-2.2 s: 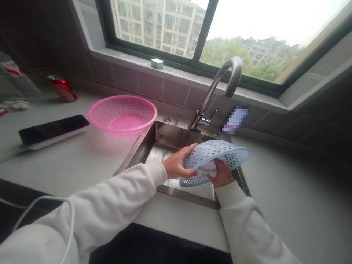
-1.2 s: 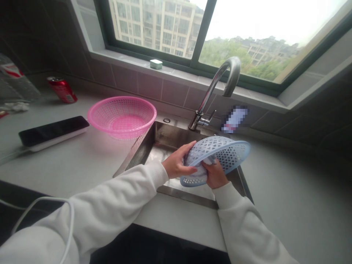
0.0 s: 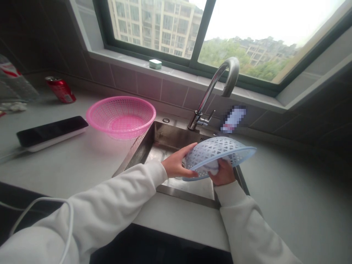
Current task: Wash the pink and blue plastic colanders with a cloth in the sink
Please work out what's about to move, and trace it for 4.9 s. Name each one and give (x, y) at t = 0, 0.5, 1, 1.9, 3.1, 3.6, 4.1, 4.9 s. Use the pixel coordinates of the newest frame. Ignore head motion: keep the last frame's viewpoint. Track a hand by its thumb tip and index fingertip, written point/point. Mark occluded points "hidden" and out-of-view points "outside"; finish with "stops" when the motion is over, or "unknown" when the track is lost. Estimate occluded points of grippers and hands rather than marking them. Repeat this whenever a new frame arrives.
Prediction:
blue plastic colander: (217, 154) (217, 155) (214, 153) (204, 157) (212, 157) (210, 154) (211, 155) (210, 158)
white-grey dish cloth: (211, 166) (200, 168) (198, 166) (209, 163) (201, 168) (200, 167) (201, 167) (197, 168)
left hand: (198, 177)/(196, 141) (197, 176)/(199, 142) (199, 176)/(195, 139) (198, 177)/(194, 141) (193, 176)/(199, 142) (195, 175)/(196, 141) (195, 174)/(195, 140) (193, 172)/(196, 142)
right hand: (211, 155)/(210, 149) (204, 158)/(203, 148) (200, 160)/(201, 150) (201, 157)/(206, 147) (206, 156)/(204, 148) (201, 158)/(203, 148) stops

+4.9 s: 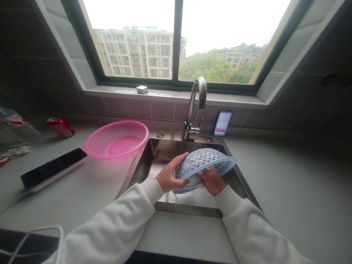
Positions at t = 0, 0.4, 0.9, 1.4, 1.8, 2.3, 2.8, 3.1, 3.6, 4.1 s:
white-grey dish cloth: (193, 177) (194, 177) (201, 172) (197, 175) (207, 165) (203, 174) (197, 176) (209, 169) (199, 174) (197, 171)
left hand: (189, 183)/(188, 152) (189, 183)/(189, 153) (190, 188)/(184, 149) (185, 172)/(184, 150) (189, 182)/(186, 151) (189, 185)/(190, 153) (189, 185)/(190, 153) (189, 184)/(190, 152) (189, 182)/(189, 152) (191, 182)/(186, 150)
right hand: (195, 167)/(198, 158) (194, 167)/(196, 158) (200, 163)/(201, 154) (194, 167)/(197, 158) (203, 158)/(206, 151) (200, 165)/(200, 160) (198, 167)/(201, 159) (208, 160)/(211, 152) (197, 169)/(204, 159) (196, 166)/(198, 156)

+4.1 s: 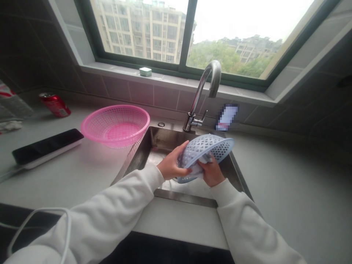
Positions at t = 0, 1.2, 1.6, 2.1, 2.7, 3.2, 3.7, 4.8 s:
blue plastic colander: (205, 155) (202, 153) (207, 154) (209, 152) (202, 156) (200, 153) (201, 156) (206, 163)
white-grey dish cloth: (198, 163) (212, 159) (204, 169) (200, 169) (207, 149) (189, 159) (186, 163) (191, 158)
left hand: (191, 172)/(188, 141) (194, 179)/(187, 140) (192, 181)/(191, 144) (193, 179)/(192, 142) (191, 166)/(189, 143) (188, 157)/(186, 142) (189, 157)/(187, 143) (191, 163)/(193, 149)
right hand: (197, 157)/(201, 148) (209, 152)/(209, 144) (203, 156)/(202, 149) (199, 156)/(198, 149) (210, 153)/(207, 147) (186, 165)/(183, 154) (187, 165)/(181, 157) (193, 158)/(188, 150)

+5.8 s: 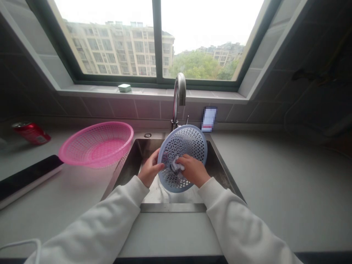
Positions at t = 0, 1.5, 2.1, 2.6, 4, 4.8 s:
blue plastic colander: (183, 158) (186, 161) (185, 163) (187, 168) (190, 166) (188, 156)
white-grey dish cloth: (177, 166) (177, 166) (184, 155) (192, 152) hidden hidden
left hand: (165, 164)/(168, 148) (171, 168)/(172, 149) (172, 169)/(174, 151) (175, 173)/(175, 152) (172, 156)/(177, 160) (153, 150)/(162, 148)
right hand: (183, 168)/(177, 164) (181, 165)/(173, 159) (187, 161)/(181, 154) (190, 156)/(186, 149) unknown

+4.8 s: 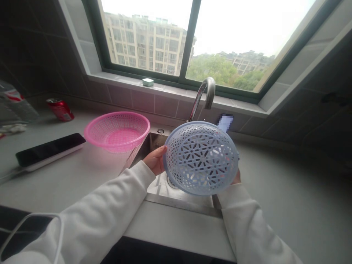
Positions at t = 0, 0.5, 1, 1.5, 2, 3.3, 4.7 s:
blue plastic colander: (201, 158) (182, 164) (181, 168) (179, 171) (179, 168) (182, 167) (185, 163)
white-grey dish cloth: hidden (204, 162) (187, 169) (193, 165) (190, 164) (193, 167) (206, 159)
left hand: (170, 147)/(176, 146) (182, 166)/(183, 162) (181, 159)/(181, 168) (183, 160)/(181, 167) (179, 154)/(174, 164) (181, 159)/(175, 165) (178, 160)/(178, 162)

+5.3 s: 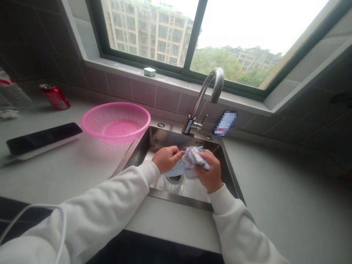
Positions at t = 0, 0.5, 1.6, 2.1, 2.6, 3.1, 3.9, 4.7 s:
blue plastic colander: (181, 164) (181, 163) (178, 166) (177, 166) (178, 163) (184, 161) (184, 161) (182, 156)
white-grey dish cloth: (194, 161) (199, 158) (194, 160) (193, 162) (193, 158) (208, 155) (210, 155) (198, 157)
left hand: (183, 151)/(178, 158) (178, 153)/(177, 159) (183, 156)/(185, 156) (181, 149)/(172, 158) (181, 148)/(172, 157) (177, 149)/(175, 154) (183, 154)/(177, 159) (170, 136)/(169, 145)
right hand: (198, 161)/(194, 155) (201, 160)/(197, 154) (197, 162)/(195, 157) (198, 163)/(194, 157) (198, 159)/(195, 153) (209, 155)/(207, 150) (210, 154)/(208, 148) (202, 159)/(199, 152)

